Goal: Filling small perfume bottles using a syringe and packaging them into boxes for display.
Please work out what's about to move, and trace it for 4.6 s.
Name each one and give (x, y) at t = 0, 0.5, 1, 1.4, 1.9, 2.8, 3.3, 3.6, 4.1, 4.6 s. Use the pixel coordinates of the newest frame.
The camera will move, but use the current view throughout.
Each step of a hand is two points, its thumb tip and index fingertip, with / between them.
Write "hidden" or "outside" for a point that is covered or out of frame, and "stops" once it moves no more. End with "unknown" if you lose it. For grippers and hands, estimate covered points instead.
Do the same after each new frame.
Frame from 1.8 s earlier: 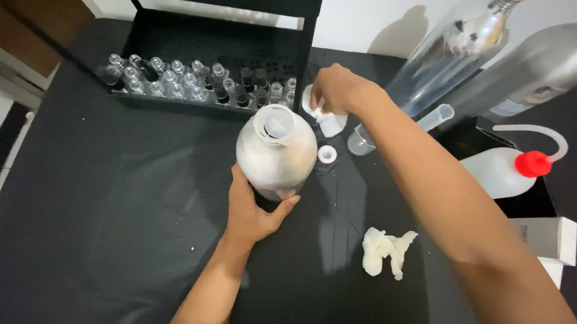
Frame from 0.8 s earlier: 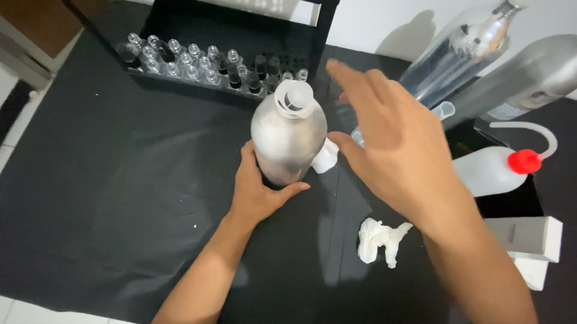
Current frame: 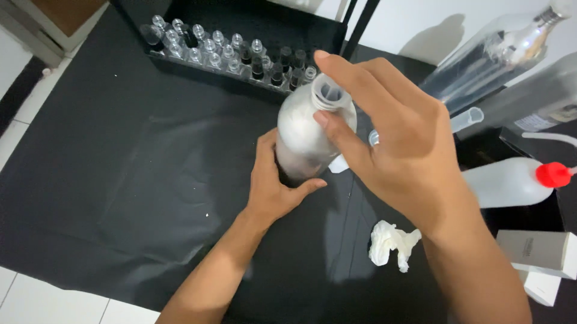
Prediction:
large clear plastic syringe with tube: (331, 91) (331, 91) (336, 83) (334, 84) (336, 82) (316, 91) (307, 91) (317, 93) (331, 85) (343, 74)
left hand: (322, 184)/(284, 129) (316, 87)/(306, 47) (350, 97)/(358, 46) (356, 84)/(348, 67) (357, 74)/(348, 60) (351, 94)/(327, 82) (323, 83)/(310, 53) (337, 91)/(330, 67) (346, 75)/outside (336, 106)/(351, 2)
right hand: (323, 109)/(321, 59) (330, 112)/(333, 65) (343, 110)/(339, 57) (343, 118)/(351, 87) (344, 122)/(349, 97) (338, 130)/(349, 92) (335, 138)/(350, 89) (339, 132)/(354, 97) (331, 164)/(340, 87) (342, 181)/(343, 78)

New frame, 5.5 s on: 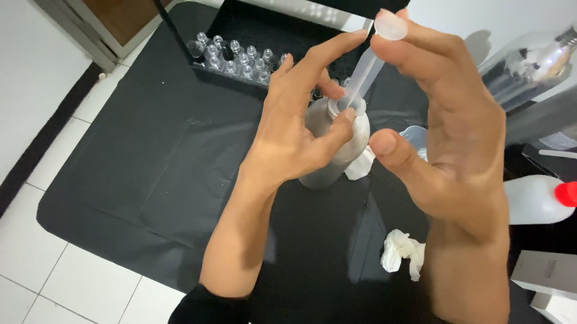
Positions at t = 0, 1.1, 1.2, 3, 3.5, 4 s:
large clear plastic syringe with tube: (359, 83) (416, 61) (441, 63) hidden hidden outside
left hand: (350, 122)/(362, 40) (373, 113)/(366, 81) (385, 108)/(380, 79) (481, 199)/(479, 184) (481, 213)/(478, 190) (451, 248)/(465, 204)
right hand: (373, 135)/(378, 44) (482, 126)/(564, 52) (527, 106)/(505, 123) unknown

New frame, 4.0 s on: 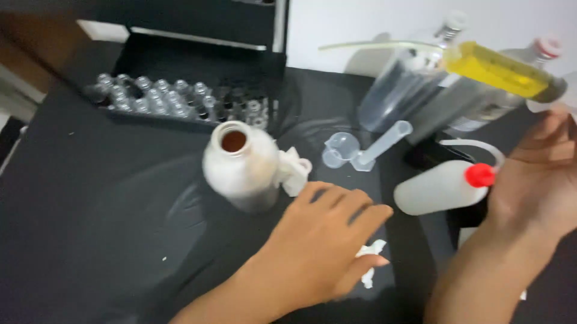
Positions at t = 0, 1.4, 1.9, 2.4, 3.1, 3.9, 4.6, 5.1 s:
large clear plastic syringe with tube: (509, 74) hidden hidden (508, 172) (456, 144) (457, 134) (450, 134) (430, 132)
clear plastic graduated cylinder: (382, 145) (386, 145) (361, 137) (379, 167) (370, 175) (369, 168) (377, 169) (372, 172)
left hand: (379, 262)/(380, 216) (406, 144)/(409, 120) (380, 138)/(390, 107) (394, 172)/(411, 149) (375, 181)/(379, 172) (380, 171)/(382, 155) (378, 171)/(383, 161) (371, 176)/(375, 163)

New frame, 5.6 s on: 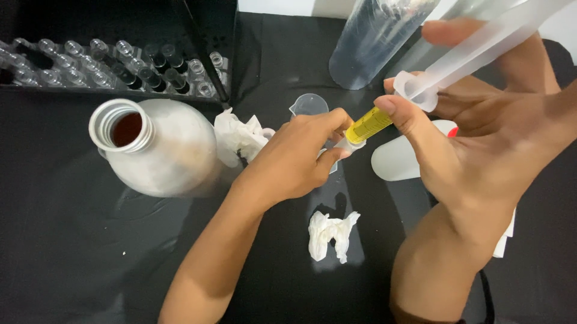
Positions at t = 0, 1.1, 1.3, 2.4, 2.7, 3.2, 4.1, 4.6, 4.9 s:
large clear plastic syringe with tube: (401, 101) (399, 106) (402, 111) (385, 126) (386, 118) (446, 99) (432, 107) (423, 111) (422, 115)
left hand: (343, 152)/(344, 141) (341, 157)/(339, 141) (341, 158)/(342, 141) (341, 157)/(343, 142) (340, 156)/(342, 141) (341, 160)/(346, 150) (346, 164)/(350, 150) stops
right hand: (389, 85)/outside (381, 95)/(525, 27) (384, 99)/(495, 51) (371, 105)/(426, 115) (370, 114)/(425, 77) (448, 81)/(524, 76) (432, 102)/(547, 41) (428, 100)/(534, 49) (437, 105)/(505, 79)

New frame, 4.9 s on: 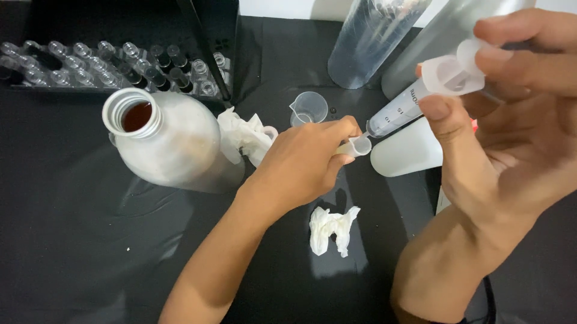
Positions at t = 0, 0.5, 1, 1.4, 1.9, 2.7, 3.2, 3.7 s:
large clear plastic syringe with tube: (415, 99) (439, 93) (443, 90) (437, 91) (429, 95) hidden hidden (230, 64)
left hand: (346, 158)/(352, 139) (345, 157)/(350, 143) (345, 157)/(349, 143) (345, 157)/(351, 142) (345, 157)/(350, 142) (333, 149)/(343, 131) (328, 155)/(335, 140) (326, 158)/(339, 145)
right hand: (428, 89)/(489, 61) (465, 90)/(519, 59) (473, 77)/(528, 38) (460, 75)/(552, 37) (446, 84)/(485, 61) unknown

